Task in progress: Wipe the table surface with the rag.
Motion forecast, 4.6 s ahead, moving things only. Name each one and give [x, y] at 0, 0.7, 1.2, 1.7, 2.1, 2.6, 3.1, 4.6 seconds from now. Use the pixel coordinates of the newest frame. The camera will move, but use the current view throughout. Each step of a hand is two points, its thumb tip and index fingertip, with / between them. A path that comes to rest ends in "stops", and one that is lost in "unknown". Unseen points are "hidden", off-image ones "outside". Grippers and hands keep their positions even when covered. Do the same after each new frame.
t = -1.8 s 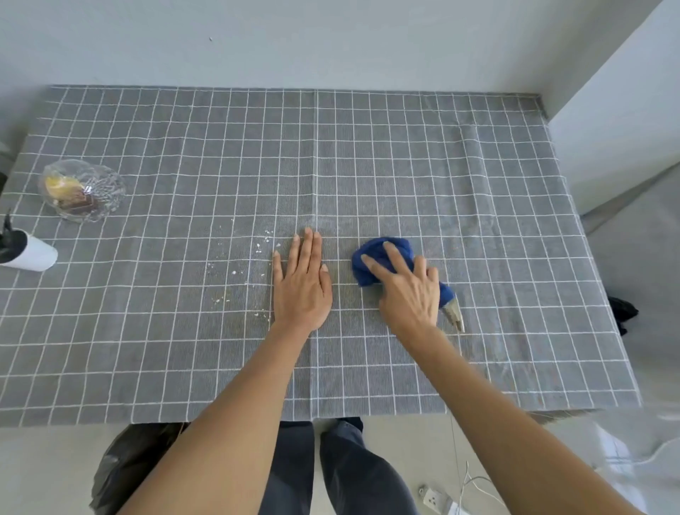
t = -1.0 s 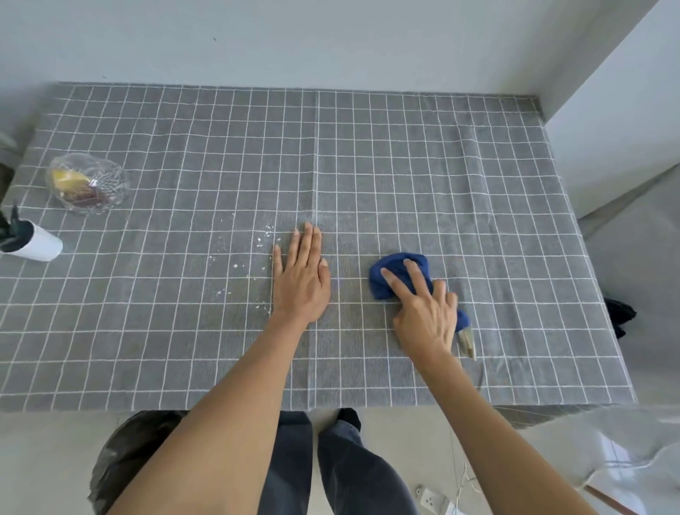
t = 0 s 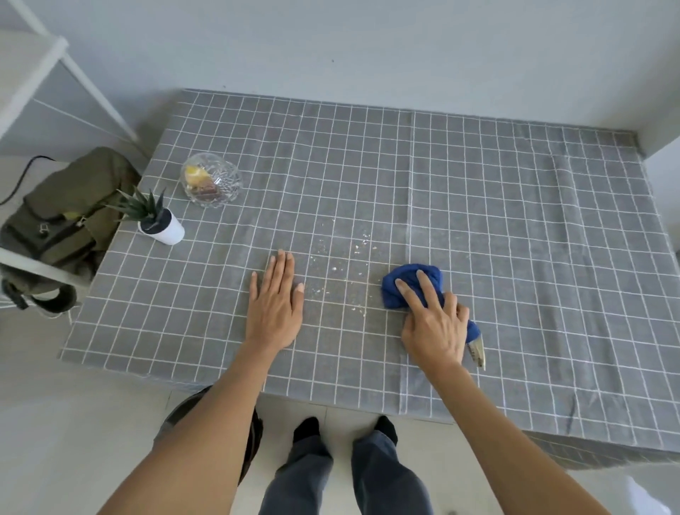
blue rag: [422, 295] [339, 264] [375, 267] [370, 249] [343, 237] [385, 261] [342, 256] [357, 283]
left hand: [296, 283]/[286, 253] [278, 273]/[276, 242] [275, 273]/[273, 242] [283, 260]/[281, 232] [290, 234]/[294, 208] [290, 234]/[294, 207] [273, 243]/[276, 216] [271, 267]/[273, 237]
right hand: [412, 320]/[402, 287] [331, 280]/[318, 256] [372, 291]/[358, 259] [365, 263]/[355, 233] [335, 250]/[325, 222] [382, 276]/[368, 248] [342, 276]/[323, 255] [358, 301]/[337, 282]

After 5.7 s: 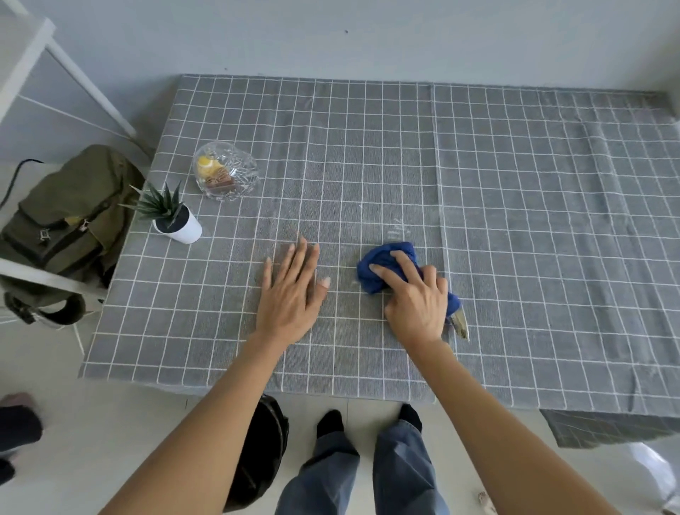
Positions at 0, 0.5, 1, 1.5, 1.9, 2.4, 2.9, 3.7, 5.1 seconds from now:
blue rag: [397, 273] [385, 274] [399, 274] [428, 298] [447, 293] [424, 296] [452, 290] [430, 298] [396, 256]
left hand: [326, 277]/[313, 242] [354, 316]/[325, 252] [354, 317]/[325, 252] [354, 316]/[325, 253] [354, 316]/[326, 253] [392, 327]/[356, 259] [391, 327]/[355, 259] [392, 327]/[356, 260] [366, 285]/[333, 225]
right hand: [399, 301]/[377, 268] [387, 298]/[366, 272] [400, 297]/[376, 274] [435, 318]/[406, 299] [451, 315]/[425, 291] [422, 319]/[396, 295] [448, 308]/[425, 288] [434, 320]/[404, 298] [387, 274]/[369, 255]

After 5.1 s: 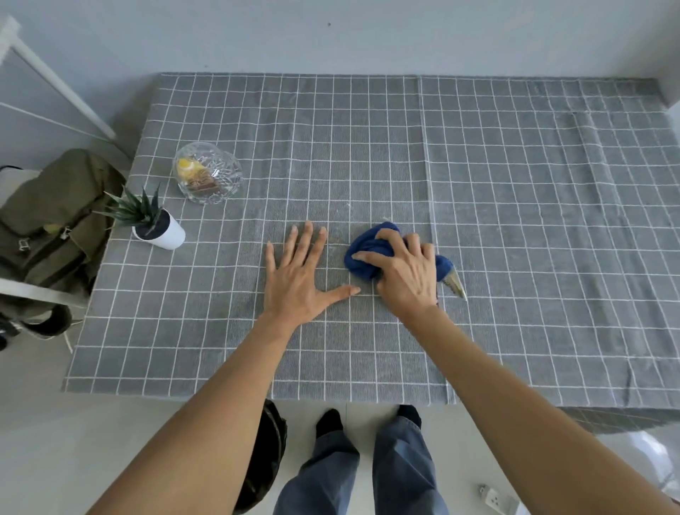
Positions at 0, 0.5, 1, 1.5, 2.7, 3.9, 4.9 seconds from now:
blue rag: [386, 255] [419, 247] [437, 228] [419, 221] [436, 207] [378, 199] [368, 216]
left hand: [356, 286]/[320, 225] [355, 286]/[320, 226] [355, 286]/[320, 226] [356, 286]/[320, 227] [353, 265]/[321, 217] [320, 211]/[319, 181] [313, 207]/[315, 178]
right hand: [378, 274]/[359, 254] [415, 263]/[395, 239] [428, 238]/[416, 210] [412, 227]/[401, 202] [431, 207]/[415, 188] [372, 208]/[351, 188] [359, 228]/[338, 203]

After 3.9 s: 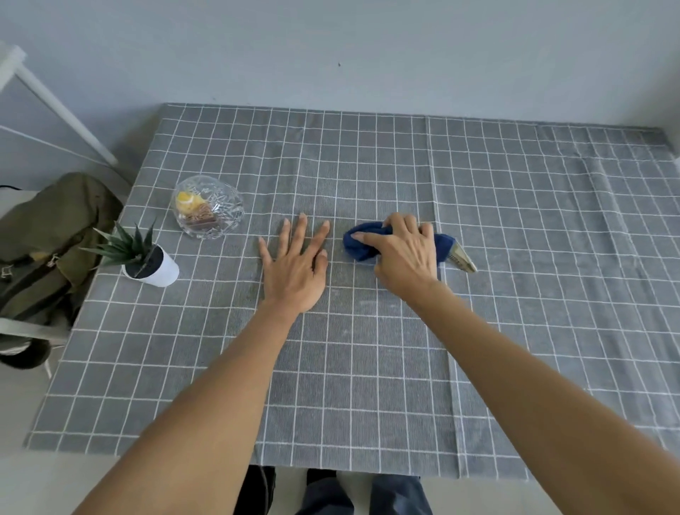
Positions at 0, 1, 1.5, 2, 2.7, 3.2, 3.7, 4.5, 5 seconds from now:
blue rag: [385, 241] [373, 258] [418, 276] [376, 268] [372, 278] [372, 265] [373, 281] [379, 313] [379, 330]
left hand: [323, 250]/[323, 219] [316, 246]/[320, 216] [317, 246]/[320, 216] [344, 328]/[325, 248] [346, 332]/[325, 247] [345, 335]/[324, 247] [345, 335]/[316, 256] [350, 370]/[321, 275] [352, 373]/[322, 275]
right hand: [378, 250]/[357, 228] [364, 271]/[343, 244] [407, 287]/[385, 267] [371, 286]/[347, 260] [370, 294]/[341, 277] [368, 283]/[343, 261] [372, 305]/[352, 274] [383, 342]/[347, 311] [379, 356]/[347, 334]

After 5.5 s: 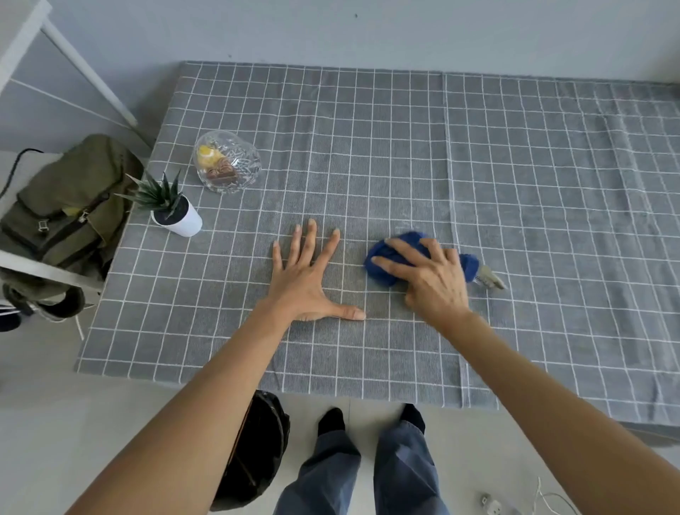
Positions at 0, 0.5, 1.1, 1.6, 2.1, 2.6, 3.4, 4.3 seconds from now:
blue rag: [410, 259] [440, 224] [431, 235] [440, 218] [431, 232] [438, 220] [442, 256] [444, 258]
left hand: [364, 319]/[336, 227] [395, 282]/[367, 206] [407, 280]/[383, 198] [407, 282]/[382, 199] [408, 282]/[383, 200] [408, 281]/[383, 198] [408, 306]/[385, 223] [410, 310]/[386, 220]
right hand: [408, 286]/[380, 258] [436, 240]/[412, 209] [428, 248]/[400, 234] [434, 230]/[409, 212] [427, 245]/[399, 233] [433, 235]/[406, 218] [436, 269]/[409, 254] [438, 277]/[412, 256]

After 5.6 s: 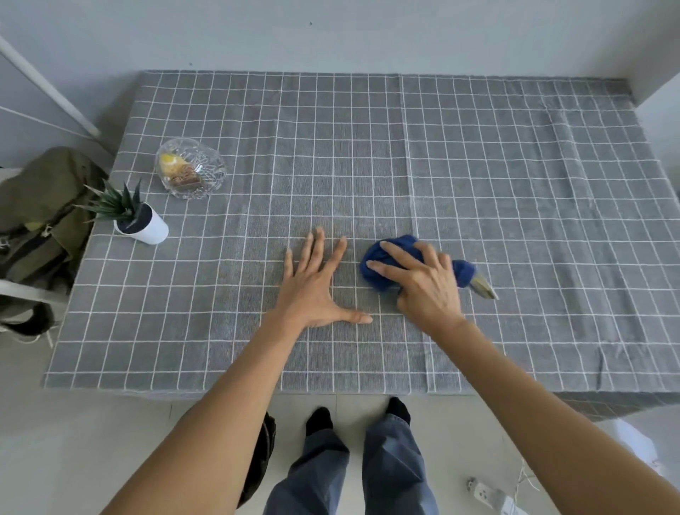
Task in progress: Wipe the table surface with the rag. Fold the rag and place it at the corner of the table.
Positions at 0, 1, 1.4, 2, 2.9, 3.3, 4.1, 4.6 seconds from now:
blue rag: [406, 264] [356, 280] [409, 294] [416, 305] [457, 317] [530, 273] [674, 334] [608, 309]
left hand: [371, 323]/[343, 235] [339, 339]/[288, 253] [336, 341]/[288, 253] [387, 303]/[368, 267] [419, 309]/[411, 295] [498, 267]/[482, 258] [635, 299]/[629, 289] [593, 306]/[575, 275]
right hand: [404, 290]/[377, 265] [356, 299]/[330, 285] [408, 332]/[383, 293] [419, 267]/[405, 253] [475, 271]/[460, 263] [588, 246]/[576, 239] outside [634, 291]/[629, 262]

